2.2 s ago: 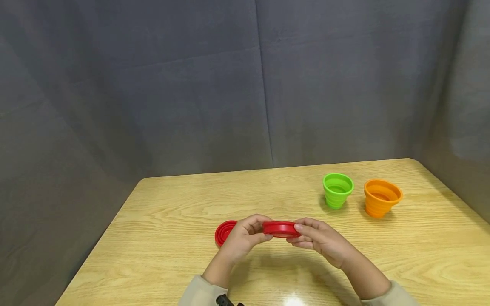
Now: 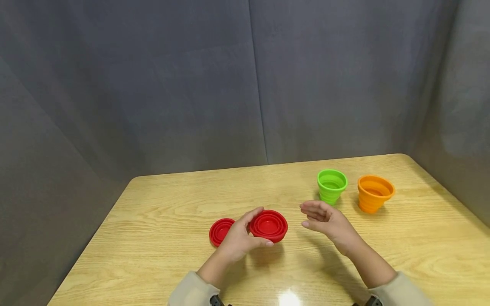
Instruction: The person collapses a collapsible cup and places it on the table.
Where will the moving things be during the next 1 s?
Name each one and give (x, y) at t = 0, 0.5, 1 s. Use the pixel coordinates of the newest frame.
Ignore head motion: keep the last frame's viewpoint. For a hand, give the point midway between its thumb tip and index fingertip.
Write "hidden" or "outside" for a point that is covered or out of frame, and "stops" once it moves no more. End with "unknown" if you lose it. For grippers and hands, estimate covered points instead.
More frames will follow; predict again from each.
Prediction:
right hand: (300, 210) (325, 200) (338, 193)

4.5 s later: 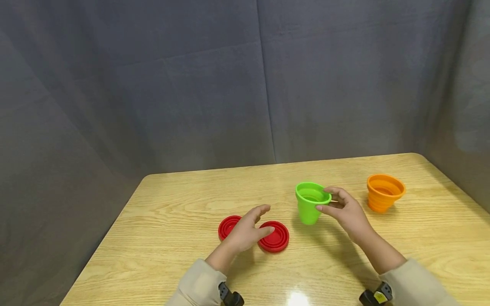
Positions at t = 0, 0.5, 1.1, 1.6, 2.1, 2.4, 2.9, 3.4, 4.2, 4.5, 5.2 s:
green collapsible cup: (311, 202) (300, 219) (294, 231) (291, 237) (289, 242) (287, 245) (287, 244) (288, 241) (288, 228) (283, 218) (287, 209)
left hand: (272, 212) (275, 210) (281, 218) (281, 225) (276, 230) (275, 230) (276, 227) (279, 224) (279, 216) (276, 208) (282, 201)
right hand: (317, 195) (307, 209) (302, 218) (300, 220) (297, 222) (296, 225) (296, 228) (297, 226) (298, 221) (292, 213) (293, 197)

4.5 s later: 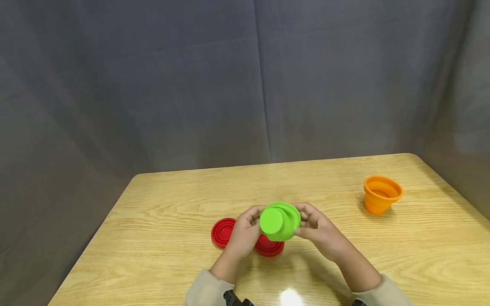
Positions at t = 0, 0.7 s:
green collapsible cup: (279, 222) (284, 212)
right hand: (289, 216) (290, 200)

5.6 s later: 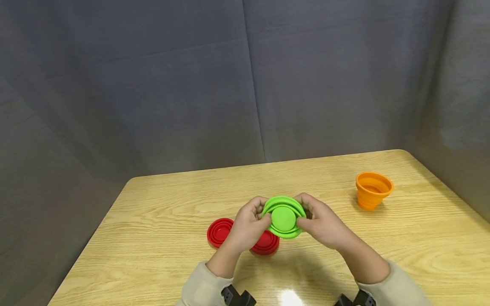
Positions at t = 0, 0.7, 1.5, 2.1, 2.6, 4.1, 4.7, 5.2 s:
green collapsible cup: (284, 218) (286, 222) (290, 220) (295, 223) (299, 222) (304, 229) (310, 240) (315, 239)
left hand: (273, 208) (275, 213) (278, 214) (283, 216) (290, 215) (300, 221) (307, 231) (311, 231)
right hand: (289, 213) (293, 217) (296, 214) (302, 217) (305, 218) (327, 206) (360, 188) (383, 176)

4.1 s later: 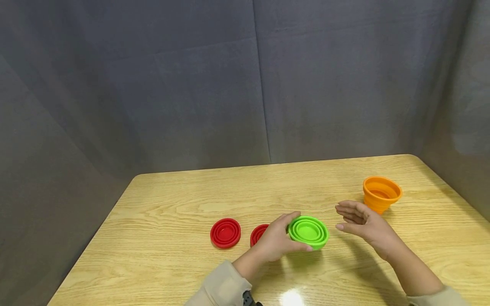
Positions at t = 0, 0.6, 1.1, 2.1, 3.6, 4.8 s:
green collapsible cup: (309, 233) (314, 245) (319, 243) (326, 247) (333, 261) (333, 261)
orange collapsible cup: (381, 194) (381, 194) (381, 194) (382, 196) (349, 202) (318, 239)
left hand: (304, 224) (312, 235) (315, 234) (320, 237) (310, 225) (299, 217)
right hand: (333, 210) (367, 192) (392, 181) (383, 186) (352, 190) (322, 216)

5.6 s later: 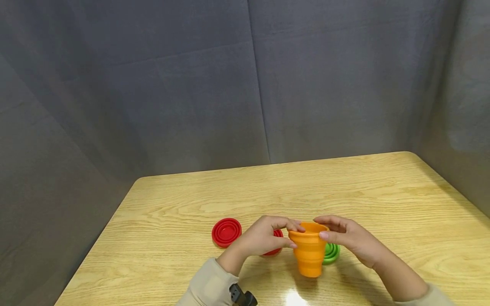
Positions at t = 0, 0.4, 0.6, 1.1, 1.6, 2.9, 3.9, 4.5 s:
orange collapsible cup: (309, 248) (310, 256) (310, 257) (306, 254) (303, 251) (298, 231) (295, 237) (293, 241)
left hand: (296, 236) (295, 237) (294, 238) (292, 234) (292, 232) (290, 220) (282, 226) (285, 229)
right hand: (315, 221) (317, 231) (318, 240) (316, 238) (311, 236) (302, 221) (304, 229) (300, 233)

